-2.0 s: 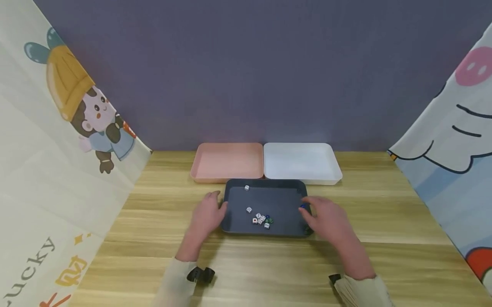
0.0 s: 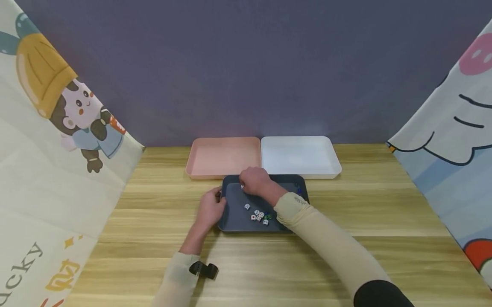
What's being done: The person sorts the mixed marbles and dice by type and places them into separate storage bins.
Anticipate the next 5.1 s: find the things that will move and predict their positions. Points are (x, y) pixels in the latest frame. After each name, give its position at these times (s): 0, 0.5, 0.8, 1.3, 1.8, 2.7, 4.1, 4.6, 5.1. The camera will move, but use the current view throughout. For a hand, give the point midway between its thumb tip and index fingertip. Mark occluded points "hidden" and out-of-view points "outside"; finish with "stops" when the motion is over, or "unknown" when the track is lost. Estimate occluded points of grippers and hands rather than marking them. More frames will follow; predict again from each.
white die: (242, 185) (240, 185) (242, 178) (257, 160) (275, 140) (268, 137) (273, 147) stops
right hand: (245, 188) (243, 189) (245, 182) (258, 165) (275, 142) (269, 137) (254, 189) (250, 202) (249, 201)

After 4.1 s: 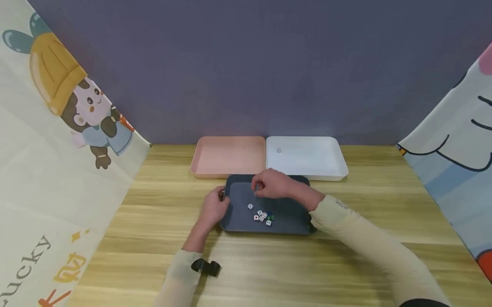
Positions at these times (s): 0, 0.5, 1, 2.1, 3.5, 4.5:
white die: (250, 206) (250, 206) (248, 202) (276, 153) (285, 134) (279, 144)
right hand: (256, 193) (252, 206) (251, 205) (278, 155) (287, 135) (270, 134)

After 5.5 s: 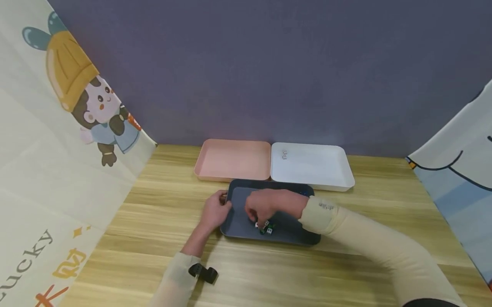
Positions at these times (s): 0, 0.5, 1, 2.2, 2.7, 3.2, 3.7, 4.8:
white die: (257, 224) (253, 220) (248, 212) (275, 158) (287, 141) (292, 137) (295, 143) (294, 145)
right hand: (259, 227) (256, 222) (251, 214) (277, 161) (290, 143) (294, 138) (297, 143) (297, 143)

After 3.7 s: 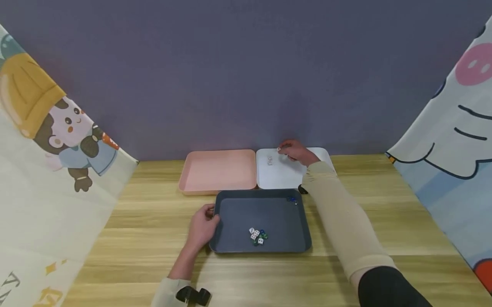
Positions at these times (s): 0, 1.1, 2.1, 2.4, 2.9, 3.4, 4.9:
white die: (251, 230) (251, 230) (251, 230) (251, 230) (251, 230) (251, 230) (259, 178)
right hand: (281, 149) (281, 149) (264, 156) (252, 184) (250, 222) (255, 229) (259, 180)

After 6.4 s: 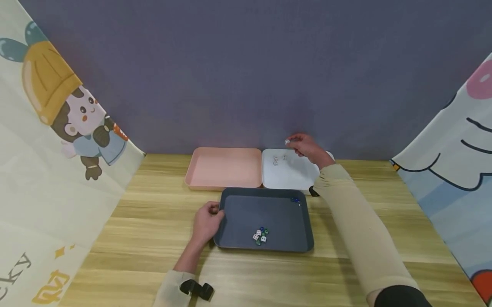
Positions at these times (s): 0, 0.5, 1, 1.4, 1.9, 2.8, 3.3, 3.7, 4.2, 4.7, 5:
white die: (287, 142) (289, 146) (289, 151) (286, 154) (289, 157) (296, 162) stops
white die: (255, 237) (255, 237) (255, 237) (255, 237) (255, 237) (255, 237) (255, 237) (252, 236) (247, 228) (242, 215) (243, 208)
right hand: (289, 142) (290, 147) (291, 151) (290, 153) (290, 150) (248, 210) (253, 238) (253, 241) (250, 233) (243, 220) (244, 211)

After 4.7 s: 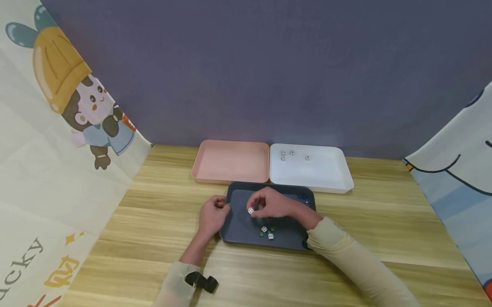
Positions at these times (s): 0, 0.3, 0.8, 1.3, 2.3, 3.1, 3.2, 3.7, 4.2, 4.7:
white die: (251, 210) (252, 203) (268, 164) (281, 145) (288, 144) (286, 146) (287, 147) (298, 161) stops
right hand: (251, 215) (253, 207) (268, 168) (282, 148) (289, 145) (288, 147) (288, 148) (290, 147) (286, 154) (263, 207)

